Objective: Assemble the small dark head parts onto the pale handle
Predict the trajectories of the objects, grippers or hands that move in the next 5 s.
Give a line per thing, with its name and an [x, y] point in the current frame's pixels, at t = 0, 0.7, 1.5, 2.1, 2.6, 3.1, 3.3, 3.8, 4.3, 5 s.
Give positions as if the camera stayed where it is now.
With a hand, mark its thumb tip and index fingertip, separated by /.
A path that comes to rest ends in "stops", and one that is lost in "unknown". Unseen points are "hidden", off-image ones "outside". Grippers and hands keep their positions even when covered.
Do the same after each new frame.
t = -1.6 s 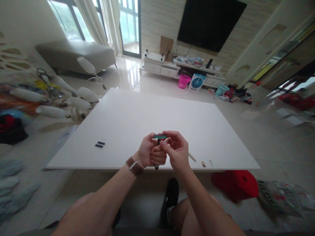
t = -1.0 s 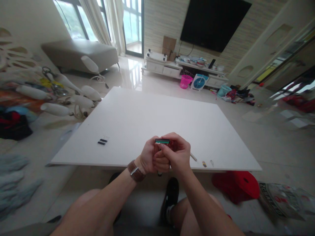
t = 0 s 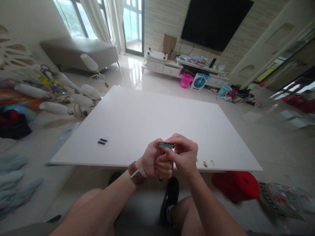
black and silver razor handle: [162, 163] [162, 163] [159, 145] [159, 143] [163, 143] [164, 145] [163, 143] [161, 144] [162, 144] [159, 143]
black and green razor cartridge: [166, 145] [166, 144] [160, 129] [164, 125] [168, 127] [169, 127] [168, 127] [169, 127] [168, 129] [170, 126]
left hand: [167, 142]/[156, 159] [167, 142]/[156, 158] [159, 129]/[156, 141] [162, 128]/[165, 136] [167, 129]/[168, 137] [168, 131]/[168, 140] [167, 129]/[168, 138] [168, 129]/[167, 140] [167, 128]/[166, 139] [164, 129]/[163, 141]
right hand: [164, 147]/[165, 144] [163, 146]/[164, 143] [160, 131]/[161, 125] [169, 126]/[168, 125] [171, 125]/[168, 124] [172, 126]/[171, 125] [171, 124]/[171, 125] [171, 126]/[174, 124] [170, 126]/[173, 125] [177, 123]/[172, 125]

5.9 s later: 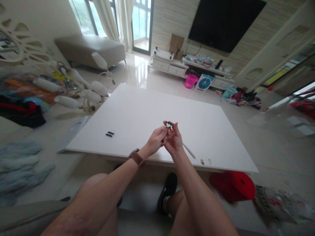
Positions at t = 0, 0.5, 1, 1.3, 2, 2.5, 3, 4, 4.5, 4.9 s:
left hand: [169, 128]/[168, 135] [168, 129]/[167, 137] [168, 135]/[162, 140] [166, 133]/[163, 140] [167, 132]/[164, 139] stops
right hand: [175, 121]/[168, 123] [176, 120]/[170, 123] [174, 125]/[170, 123] [173, 127]/[168, 125] [174, 126]/[169, 126] [172, 128]/[168, 126] [170, 130]/[169, 128] [172, 126]/[168, 124] [170, 126]/[166, 125] [174, 124]/[171, 122]

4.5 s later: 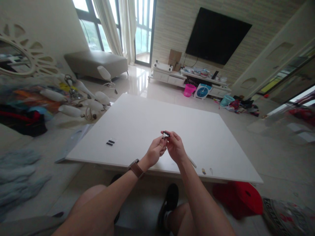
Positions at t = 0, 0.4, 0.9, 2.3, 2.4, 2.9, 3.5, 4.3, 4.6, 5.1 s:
black and silver razor handle: [162, 143] [164, 143] [162, 147] [161, 145] [161, 146] [163, 144] [161, 148] [149, 144] [152, 148] [149, 152]
black and green razor cartridge: [167, 134] [170, 135] [166, 134] [165, 131] [166, 132] [164, 131] [170, 131] [170, 134] [168, 134] [165, 142]
left hand: [166, 138]/[164, 145] [168, 139]/[166, 146] [168, 138]/[165, 144] [164, 136]/[164, 141] [164, 136]/[164, 142] [164, 135]/[164, 141] [163, 137]/[162, 143] [147, 144]/[148, 146] [150, 147]/[151, 149] [152, 143]/[154, 142]
right hand: [170, 135]/[167, 134] [174, 133]/[171, 130] [167, 134]/[166, 132] [171, 132]/[168, 130] [171, 132]/[168, 131] [169, 131]/[165, 130] [174, 131]/[169, 131] [173, 132]/[173, 133] [171, 134]/[171, 134] [168, 142]/[166, 139]

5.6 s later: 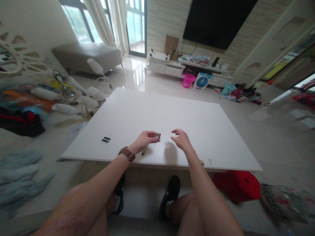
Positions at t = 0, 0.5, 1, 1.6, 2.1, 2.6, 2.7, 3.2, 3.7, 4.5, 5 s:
black and green razor cartridge: [159, 137] [155, 130] [154, 129] [155, 131] [155, 130] [155, 130] [156, 131] stops
pale toothbrush with dark bristles: [181, 148] [180, 146] [168, 132] [161, 133] [158, 135] [165, 131] [163, 132] [163, 134] [161, 138] [167, 133] [168, 133]
left hand: [161, 139]/[160, 137] [156, 131]/[155, 131] [155, 129]/[154, 129] [156, 130]/[156, 131] [156, 130]/[155, 130] [156, 130]/[155, 130] [156, 130]/[155, 130] [157, 132]/[157, 132] stops
right hand: [173, 138]/[172, 134] [182, 147]/[182, 146] [170, 131]/[168, 131] [164, 134]/[160, 131] [162, 134]/[158, 132] [166, 133]/[163, 131] [166, 133]/[163, 132] [166, 135]/[163, 135] [165, 140]/[161, 140] [168, 136]/[165, 137] [168, 134]/[166, 136]

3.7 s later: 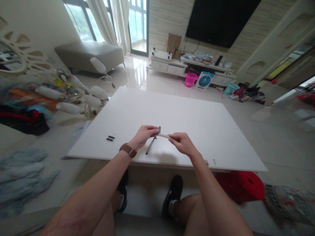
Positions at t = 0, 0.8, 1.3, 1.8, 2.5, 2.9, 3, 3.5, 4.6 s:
pale toothbrush with dark bristles: [170, 138] [176, 132] [176, 133] [169, 137] [174, 133] [168, 135] [171, 134] [169, 136] [175, 133]
right hand: [170, 139]/[166, 139] [173, 135]/[170, 136] [173, 134]/[171, 135] [169, 135]/[167, 137] stops

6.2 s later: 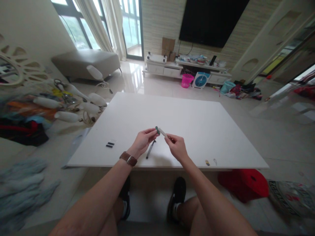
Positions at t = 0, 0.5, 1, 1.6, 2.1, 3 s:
black and green razor cartridge: [157, 130] [159, 132] [161, 135] [165, 139] [187, 143] [183, 155]
pale toothbrush with dark bristles: [168, 138] [171, 135] [168, 138] [173, 135] [190, 140] [176, 141]
left hand: [157, 131]/[156, 130] [159, 132]/[159, 131] [162, 135]/[162, 135] [166, 139]/[166, 138] [163, 145]/[163, 151] [164, 170]/[159, 176]
right hand: [165, 138]/[161, 136] [167, 136]/[164, 134] [166, 137]/[164, 136] [165, 138]/[166, 139] [188, 142]/[187, 143] [174, 140]/[175, 140]

